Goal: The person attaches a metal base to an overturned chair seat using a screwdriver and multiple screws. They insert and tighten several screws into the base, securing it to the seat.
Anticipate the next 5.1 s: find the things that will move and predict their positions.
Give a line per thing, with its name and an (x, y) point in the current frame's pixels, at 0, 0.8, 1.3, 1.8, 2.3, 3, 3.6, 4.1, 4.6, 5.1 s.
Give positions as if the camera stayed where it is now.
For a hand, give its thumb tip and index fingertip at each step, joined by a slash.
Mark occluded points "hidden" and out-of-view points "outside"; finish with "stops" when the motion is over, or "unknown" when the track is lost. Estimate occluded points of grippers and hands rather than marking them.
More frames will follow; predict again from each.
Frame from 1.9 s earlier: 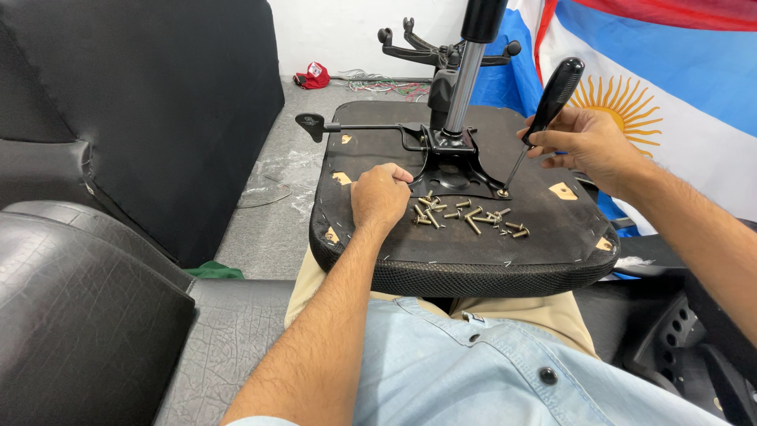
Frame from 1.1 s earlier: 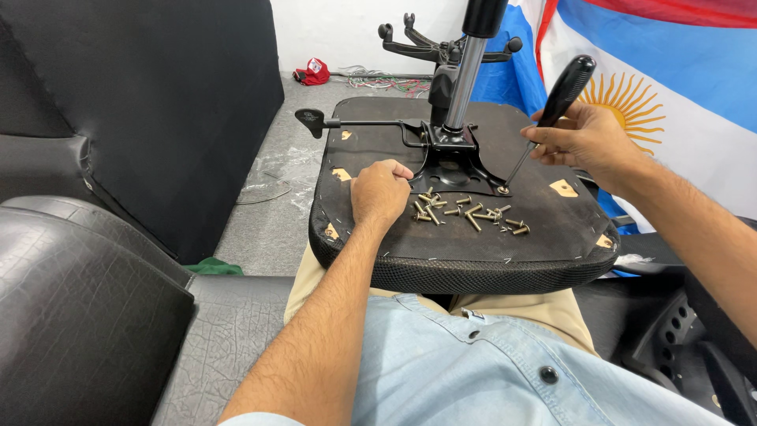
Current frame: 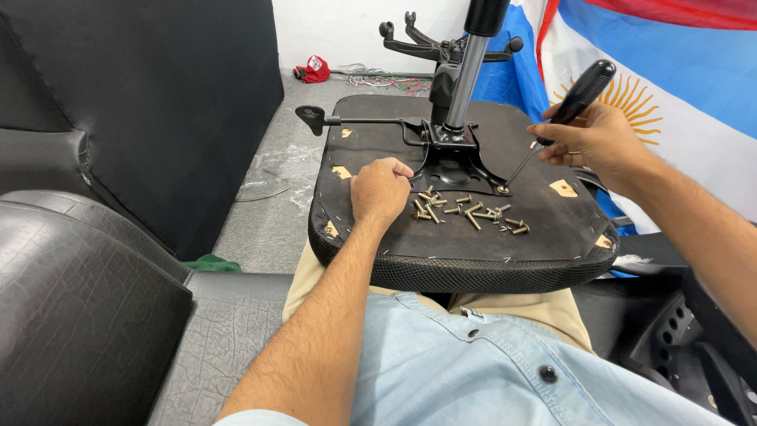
black-handled screwdriver: (556, 124) (552, 121) (549, 121) (546, 122) (550, 122) (549, 123) (546, 123) (548, 122) (543, 120) (537, 118)
right hand: (542, 130)/(546, 124) (547, 133)/(545, 121) (544, 137)/(543, 123) (543, 139)/(538, 121) (545, 137)/(538, 123) (541, 139)/(536, 128) (532, 140)/(541, 132) (538, 137)/(533, 130) (527, 137)/(534, 130) (519, 135)/(536, 134)

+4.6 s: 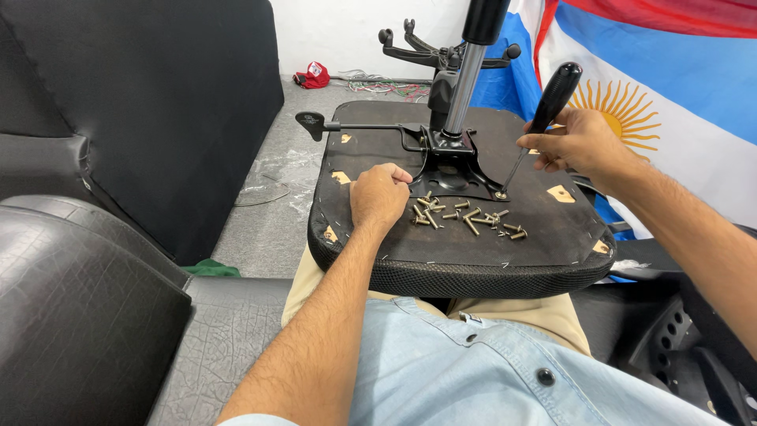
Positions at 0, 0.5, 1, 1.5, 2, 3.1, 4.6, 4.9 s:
black-handled screwdriver: (539, 127) (534, 124) (551, 134) (548, 132) (547, 130) (597, 118) (543, 207) (542, 208)
left hand: (398, 186)/(408, 184) (398, 186)/(410, 184) (400, 186)/(409, 184) (400, 186)/(409, 185) (400, 187)/(409, 185) (436, 203)/(425, 192) (407, 177)/(406, 175) (409, 184)/(409, 177)
right hand: (524, 143)/(531, 136) (516, 141)/(532, 140) (534, 145)/(531, 137) (537, 143)/(535, 136) (532, 140)/(537, 139) (570, 101)/(569, 121) (502, 206)/(525, 207) (503, 206)/(524, 207)

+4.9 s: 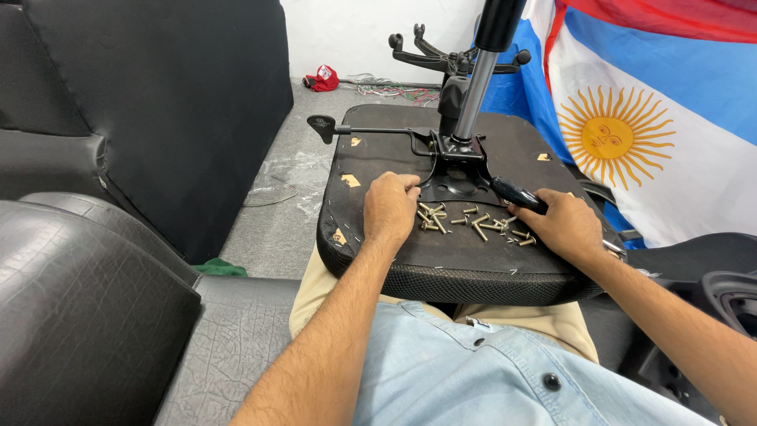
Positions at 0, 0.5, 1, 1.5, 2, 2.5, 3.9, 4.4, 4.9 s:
left hand: (417, 187)/(417, 180) (424, 189)/(426, 186) (429, 189)/(433, 185) (425, 188)/(424, 186) (427, 188)/(418, 182) (422, 191)/(423, 189) stops

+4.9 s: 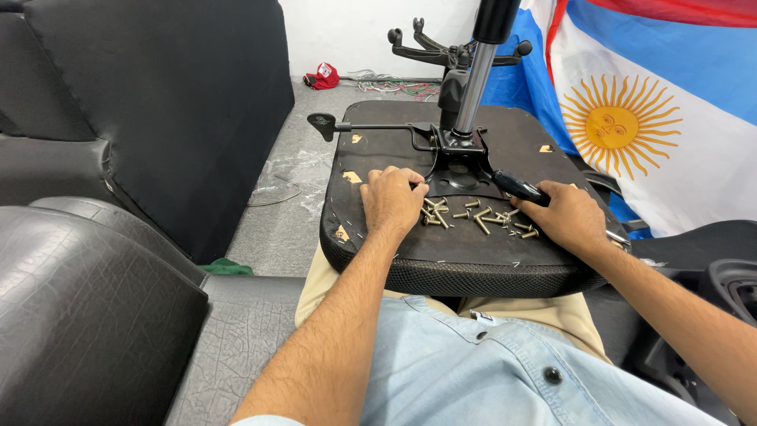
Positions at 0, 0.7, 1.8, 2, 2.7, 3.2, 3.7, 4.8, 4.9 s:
black-handled screwdriver: (554, 205) (554, 205) (472, 99) (455, 105) (445, 117) (446, 116) (434, 119) (446, 116) (447, 117)
left hand: (427, 188)/(420, 184) (428, 188)/(417, 182) (425, 191)/(422, 184) (426, 192)/(422, 183) (427, 187)/(423, 181) (432, 177)/(429, 175) stops
right hand: (513, 204)/(532, 202) (513, 204)/(532, 201) (463, 96)/(466, 81) (445, 104)/(451, 85) (435, 121)/(436, 110) (433, 125)/(440, 117) (432, 120)/(429, 114) (433, 126)/(436, 116) (436, 126)/(437, 112)

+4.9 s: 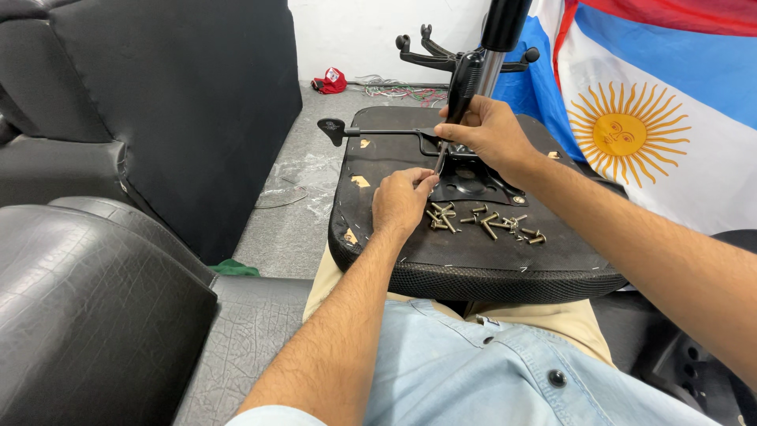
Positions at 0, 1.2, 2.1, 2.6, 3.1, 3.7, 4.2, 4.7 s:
right hand: (441, 131)/(442, 117) (440, 137)/(448, 128) (445, 133)/(442, 118) (449, 133)/(445, 115) (448, 134)/(448, 120) (442, 135)/(444, 133) (447, 132)/(440, 120) (439, 132)/(449, 127)

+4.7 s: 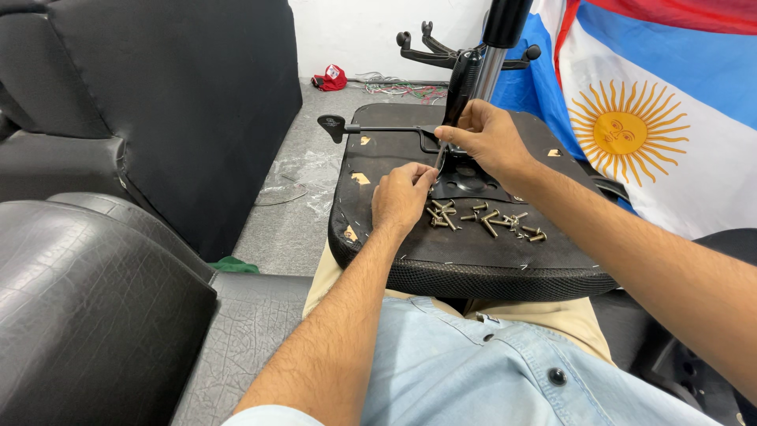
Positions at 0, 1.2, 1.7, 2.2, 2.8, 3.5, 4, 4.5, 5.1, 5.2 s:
left hand: (434, 173)/(431, 177) (434, 175)/(431, 176) (432, 183)/(434, 181) (431, 189)/(434, 177) (433, 189)/(434, 179) (424, 188)/(434, 177) (406, 174)/(416, 168) (415, 183)/(425, 178) stops

